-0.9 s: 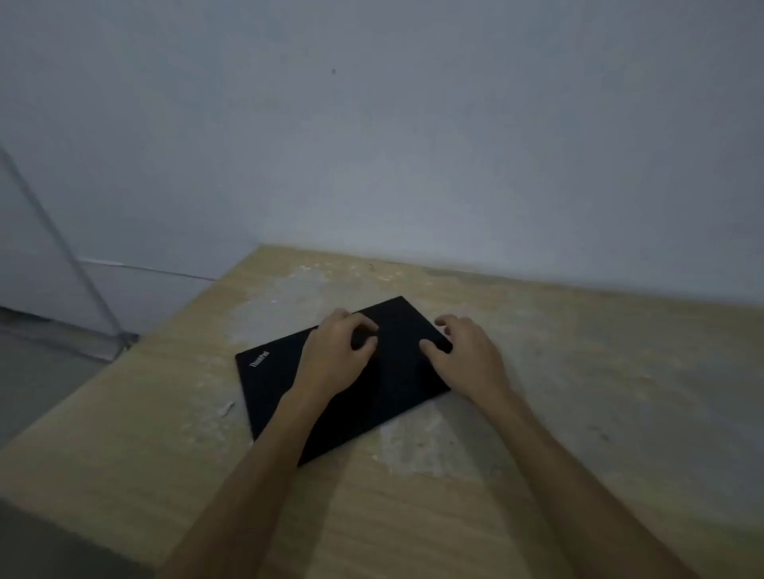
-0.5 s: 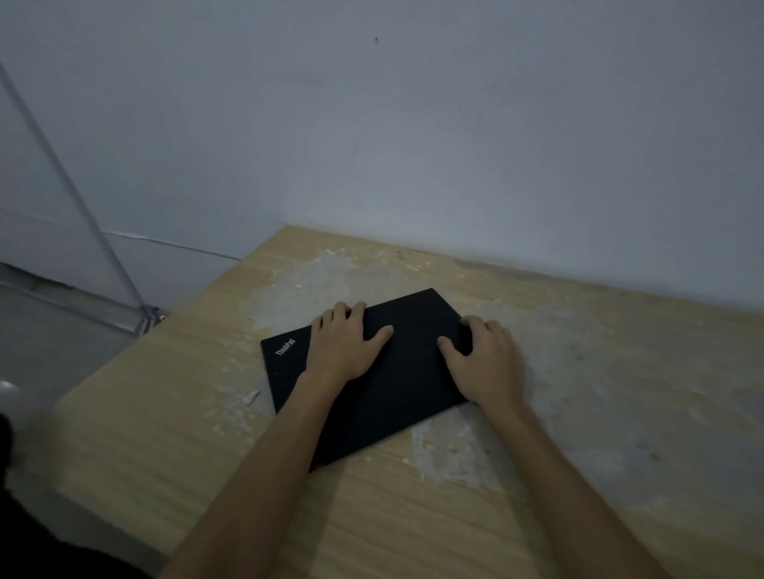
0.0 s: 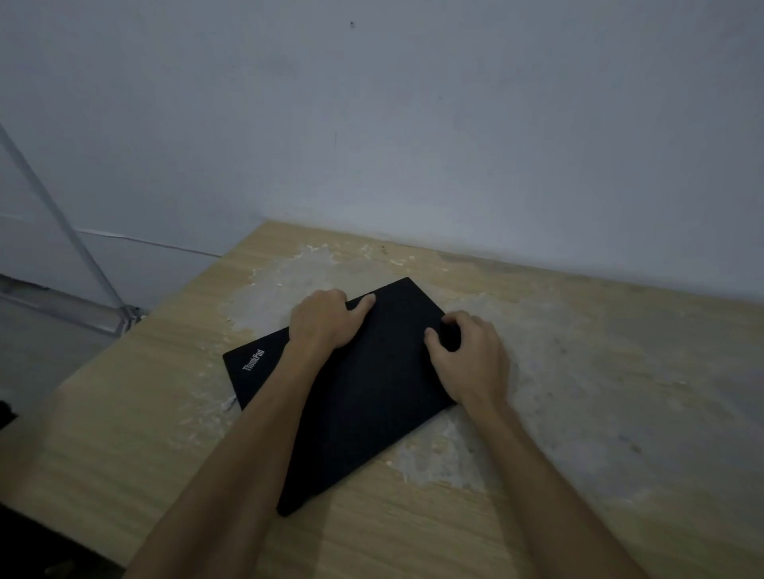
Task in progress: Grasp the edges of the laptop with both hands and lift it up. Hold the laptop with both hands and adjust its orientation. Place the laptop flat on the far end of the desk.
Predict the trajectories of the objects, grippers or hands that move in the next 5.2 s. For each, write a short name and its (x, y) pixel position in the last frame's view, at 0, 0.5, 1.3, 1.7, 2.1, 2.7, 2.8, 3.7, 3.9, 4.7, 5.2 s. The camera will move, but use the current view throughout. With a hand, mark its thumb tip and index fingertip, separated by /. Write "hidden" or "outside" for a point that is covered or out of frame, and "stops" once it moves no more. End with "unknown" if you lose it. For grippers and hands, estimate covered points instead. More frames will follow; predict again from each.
black ThinkPad laptop: (352, 384) (381, 370) (529, 372) (534, 377) (525, 367) (537, 287) (542, 287) (588, 299) (582, 276) (569, 308) (559, 318)
left hand: (372, 294)/(338, 323) (357, 272)/(344, 321) (487, 230)/(465, 216) (552, 228)/(507, 261) (537, 202)/(476, 243) (429, 158)/(412, 218) (427, 163)/(412, 222) (459, 207)/(469, 253) (448, 209)/(449, 253) (497, 269)/(489, 260) (496, 279)/(484, 275)
right hand: (430, 327)/(443, 319) (453, 301)/(498, 273) (578, 263)/(578, 239) (575, 262)/(575, 239) (570, 251)/(550, 247) (632, 239)/(635, 267) (639, 234)/(642, 254) (701, 230)/(711, 258) (693, 246)/(676, 263) (659, 301)/(671, 303) (637, 317)/(653, 310)

